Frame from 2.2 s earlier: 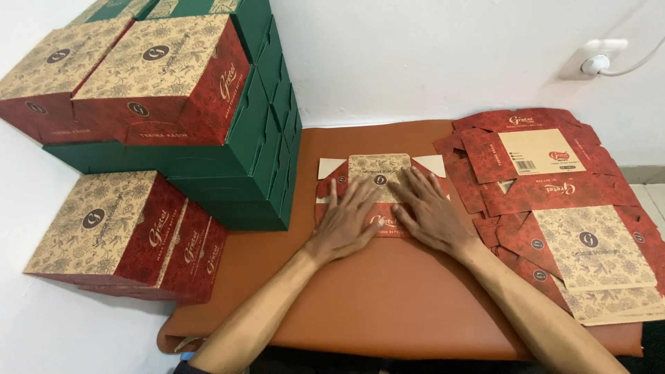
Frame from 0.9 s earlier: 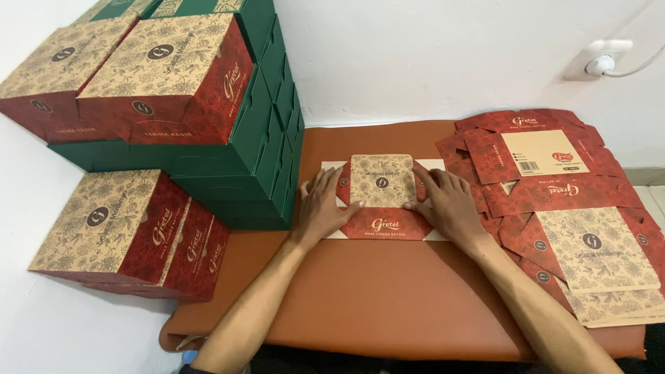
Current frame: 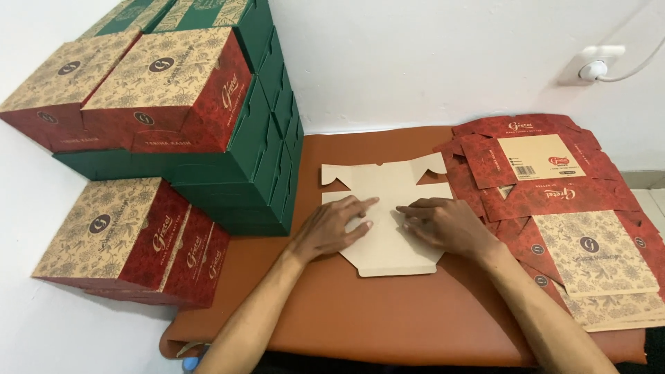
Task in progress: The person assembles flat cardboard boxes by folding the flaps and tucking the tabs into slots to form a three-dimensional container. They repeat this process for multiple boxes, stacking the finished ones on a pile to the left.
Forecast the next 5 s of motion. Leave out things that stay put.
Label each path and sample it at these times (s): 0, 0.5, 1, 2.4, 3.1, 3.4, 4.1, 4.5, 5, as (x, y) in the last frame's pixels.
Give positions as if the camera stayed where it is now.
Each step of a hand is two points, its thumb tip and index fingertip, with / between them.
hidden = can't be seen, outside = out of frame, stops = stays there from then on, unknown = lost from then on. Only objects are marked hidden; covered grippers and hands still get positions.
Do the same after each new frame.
red and tan cardboard box blank: (387, 213) (387, 212) (381, 259) (386, 195) (386, 195) (387, 195) (388, 195) (387, 194) (382, 198)
left hand: (367, 225)/(373, 209) (379, 240)/(386, 212) (363, 265)/(370, 253) (376, 260)/(379, 223) (356, 222)/(354, 212) (363, 235)/(375, 222) (360, 261)/(362, 253) (374, 246)/(385, 213) (368, 288)/(369, 243)
right hand: (406, 226)/(403, 219) (400, 223)/(393, 209) (394, 235)/(386, 223) (426, 206)/(410, 210) (432, 258)/(414, 247) (407, 254)/(402, 245) (396, 256)/(398, 248) (397, 240)/(392, 229) (420, 271)/(419, 238)

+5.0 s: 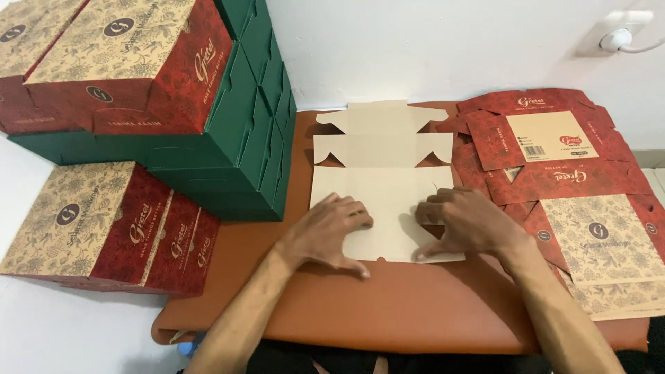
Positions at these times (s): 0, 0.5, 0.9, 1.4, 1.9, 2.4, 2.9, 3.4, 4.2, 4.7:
left hand: (367, 277)/(368, 230) (372, 271)/(375, 224) (368, 269)/(372, 225) (365, 208)/(376, 191) (383, 219)/(385, 185) (389, 253)/(391, 228) (399, 289)/(397, 240) (381, 263)/(380, 239) (356, 215)/(361, 195) (345, 196)/(351, 179)
right hand: (421, 259)/(421, 225) (416, 266)/(408, 227) (434, 261)/(412, 228) (425, 213)/(427, 190) (387, 214)/(385, 184) (459, 156)/(458, 189) (438, 167)/(433, 164) (407, 196)/(397, 191) (410, 223)/(408, 215) (393, 222)/(382, 190)

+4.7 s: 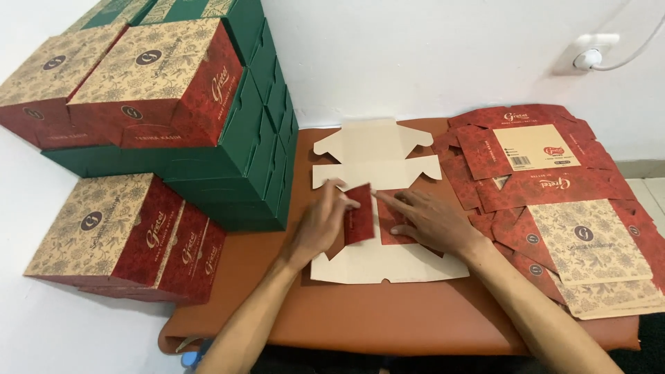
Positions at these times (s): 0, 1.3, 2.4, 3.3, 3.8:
red and tan cardboard box blank: (377, 203) (375, 201) (393, 193) (451, 195) (437, 171)
left hand: (342, 204)/(348, 189) (340, 238)/(342, 189) (317, 207)/(326, 179) (386, 278)/(401, 241) (352, 239)/(371, 233)
right hand: (389, 229)/(377, 200) (416, 194)/(414, 175) (462, 157)/(469, 132) (502, 269)/(451, 224) (418, 200)/(413, 199)

